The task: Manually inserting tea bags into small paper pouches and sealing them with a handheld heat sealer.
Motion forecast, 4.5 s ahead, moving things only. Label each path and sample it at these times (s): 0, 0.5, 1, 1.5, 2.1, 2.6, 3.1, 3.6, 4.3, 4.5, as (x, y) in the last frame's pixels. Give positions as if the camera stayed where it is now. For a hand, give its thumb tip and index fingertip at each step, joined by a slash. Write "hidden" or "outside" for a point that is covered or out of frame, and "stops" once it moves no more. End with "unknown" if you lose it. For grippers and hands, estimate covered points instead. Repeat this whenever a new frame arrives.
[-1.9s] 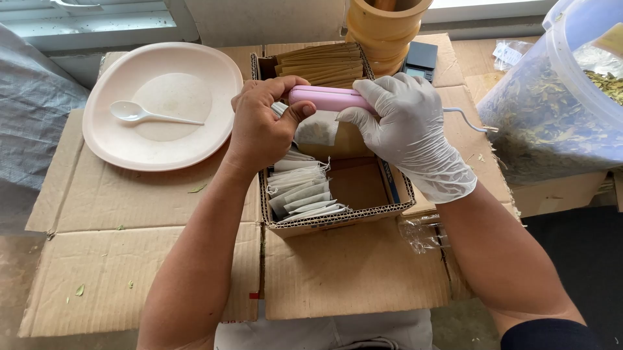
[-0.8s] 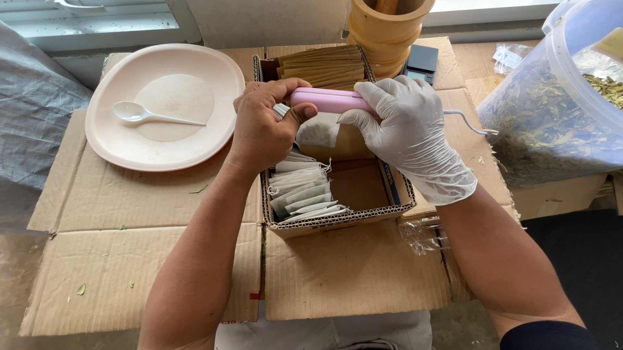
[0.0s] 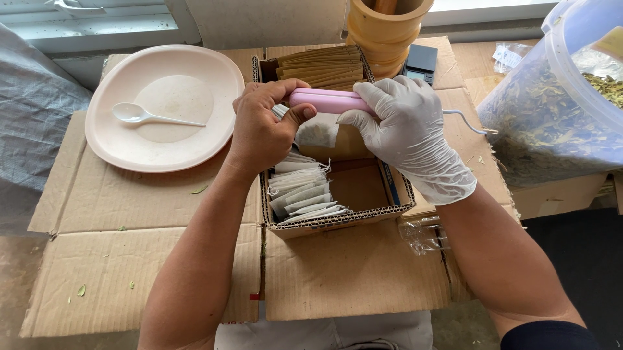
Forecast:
pink handheld heat sealer: (342, 101) (355, 108) (356, 115) (354, 114) (358, 116) (358, 112) (391, 91) (450, 85) (446, 115) (441, 116)
white filled tea bag: (317, 130) (331, 133) (334, 139) (335, 139) (344, 153) stops
left hand: (319, 107)/(311, 88) (330, 120)/(313, 87) (329, 122)/(313, 92) (332, 128)/(318, 103) (335, 131)/(320, 103) (333, 130)/(320, 102) (359, 102)/(350, 85) (415, 89)/(405, 82) (416, 125)/(393, 113) (414, 158)/(394, 135)
right hand: (340, 115)/(357, 91) (355, 116)/(366, 99) (355, 127)/(366, 110) (357, 124)/(366, 108) (359, 129)/(368, 104) (361, 125)/(367, 94) (387, 106)/(397, 88) (433, 96)/(460, 103) (435, 125)/(443, 102) (438, 110)/(450, 97)

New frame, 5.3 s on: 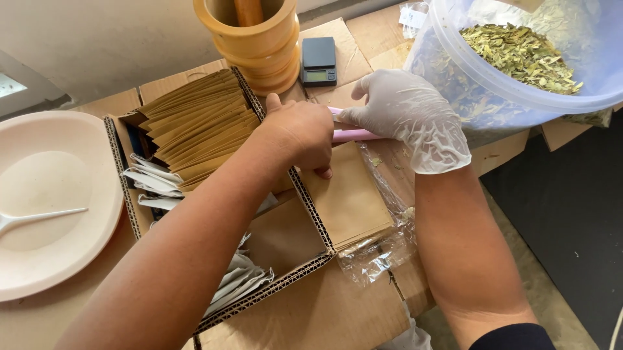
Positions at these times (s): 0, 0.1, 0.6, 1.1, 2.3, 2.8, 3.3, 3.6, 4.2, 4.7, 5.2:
pink handheld heat sealer: (350, 127) (351, 126) (360, 121) (267, 244) stops
brown paper pouch: (345, 194) (346, 194) (347, 193) (353, 147) (201, 200) (191, 189) (218, 196) (203, 198) (199, 208) (191, 200) (169, 176)
left hand: (331, 179)/(319, 153) (328, 181)/(319, 151) (337, 171)/(327, 154) (332, 127)/(322, 130) (163, 199)/(148, 174) (164, 204)/(163, 159) (194, 201)/(168, 182) (183, 195)/(155, 175) (195, 200)/(167, 170) (194, 214)/(128, 149) (237, 193)/(117, 119)
right hand: (341, 117)/(357, 97) (341, 115)/(358, 97) (345, 113)/(355, 95) (345, 63)/(350, 97) (244, 149)/(226, 108) (241, 155)/(220, 115) (229, 180)/(210, 125) (220, 184)/(206, 128) (210, 193)/(196, 151) (218, 158)/(211, 122) (200, 189)/(193, 132)

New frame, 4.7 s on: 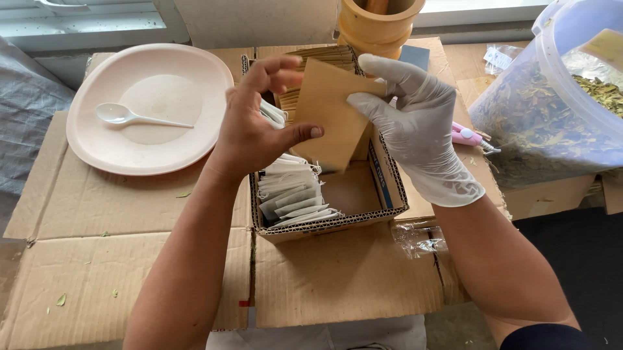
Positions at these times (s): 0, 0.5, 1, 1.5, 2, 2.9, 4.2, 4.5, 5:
brown paper pouch: (333, 115) (319, 95) (318, 103) (317, 109) (313, 103) (305, 99) (302, 91) stops
left hand: (323, 131)/(296, 67) (342, 137)/(300, 42) (312, 144)/(325, 55) (313, 132)/(354, 86) (332, 138)/(331, 63) (324, 127)/(322, 76) (320, 129)/(308, 54) (323, 133)/(293, 41) (318, 130)/(296, 57)
right hand: (352, 96)/(364, 63) (330, 115)/(345, 68) (343, 107)/(355, 60) (338, 106)/(348, 72) (342, 106)/(352, 63) (331, 114)/(349, 60) (312, 101)/(308, 26) (316, 89)/(315, 27) (316, 98)/(320, 23)

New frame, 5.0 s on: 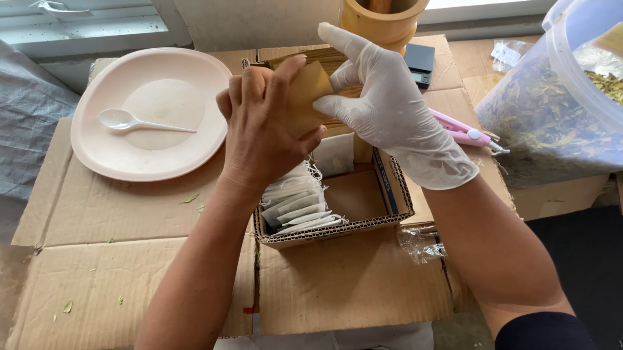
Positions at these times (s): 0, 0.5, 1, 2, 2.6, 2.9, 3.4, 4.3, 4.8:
brown paper pouch: (303, 99) (300, 95) (303, 93) (312, 90) (317, 89) (318, 86) (317, 88) (314, 88) (308, 81)
left hand: (321, 135)/(298, 62) (320, 127)/(295, 58) (325, 130)/(291, 54) (328, 135)/(289, 57) (325, 136)/(289, 55) (326, 137)/(288, 56) (338, 138)/(287, 53) (330, 130)/(291, 54) (327, 115)/(273, 50)
right hand: (318, 104)/(322, 27) (317, 111)/(321, 23) (314, 109)/(318, 22) (316, 103)/(308, 47) (322, 97)/(322, 37) (321, 101)/(324, 6) (320, 100)/(321, 14) (317, 99)/(321, 8) (313, 98)/(325, 1)

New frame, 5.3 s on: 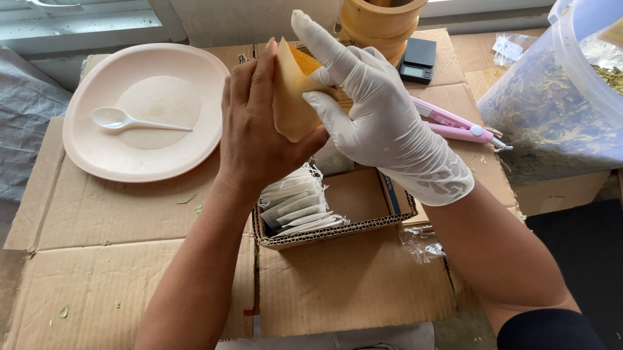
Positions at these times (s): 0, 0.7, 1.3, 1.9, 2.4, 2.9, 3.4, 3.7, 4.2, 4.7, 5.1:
white filled tea bag: (334, 158) (334, 158) (334, 158) (334, 158) (333, 156) (335, 139) (346, 104) (362, 35) (346, 41) (327, 51) (313, 63)
brown paper pouch: (299, 95) (294, 94) (298, 96) (298, 96) (302, 96) (302, 95) (304, 96) (305, 97) (305, 100) (298, 104) (298, 111)
left hand: (327, 124)/(268, 45) (320, 118)/(263, 47) (328, 126)/(270, 54) (333, 130)/(269, 48) (333, 132)/(275, 55) (333, 132)/(278, 57) (333, 133)/(280, 57) (333, 135)/(284, 59) (334, 138)/(288, 64) (323, 138)/(284, 74) (327, 139)/(280, 68)
right hand: (315, 93)/(306, 21) (311, 117)/(294, 33) (315, 99)/(303, 21) (358, 58)/(337, 12) (335, 148)/(352, 85) (339, 120)/(345, 112) (352, 91)/(348, 81) (388, 18)/(427, 44) (362, 28)/(378, 47) (349, 38)/(390, 33) (334, 54)/(320, 36)

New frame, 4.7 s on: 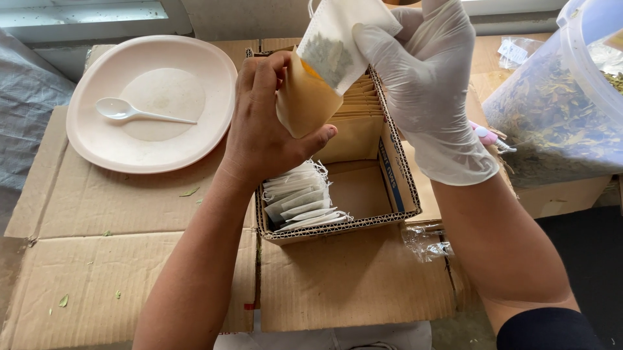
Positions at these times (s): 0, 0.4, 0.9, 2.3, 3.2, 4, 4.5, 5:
white filled tea bag: (343, 41) (327, 53) (349, 38) (337, 43) (331, 43) (326, 54) (322, 66) (314, 76)
brown paper pouch: (307, 97) (306, 104) (291, 85) (308, 106) stops
left hand: (331, 132)/(294, 66) (334, 133)/(290, 60) (335, 117)/(261, 40) (341, 142)/(285, 81) (341, 144)/(284, 79) (341, 147)/(285, 69) (343, 145)/(287, 66) (339, 147)/(291, 70)
right hand: (362, 30)/(405, 25) (346, 46)/(333, 27) (361, 26)/(366, 1) (341, 47)/outside (336, 48)/outside (328, 68)/outside (324, 79)/outside (307, 68)/outside

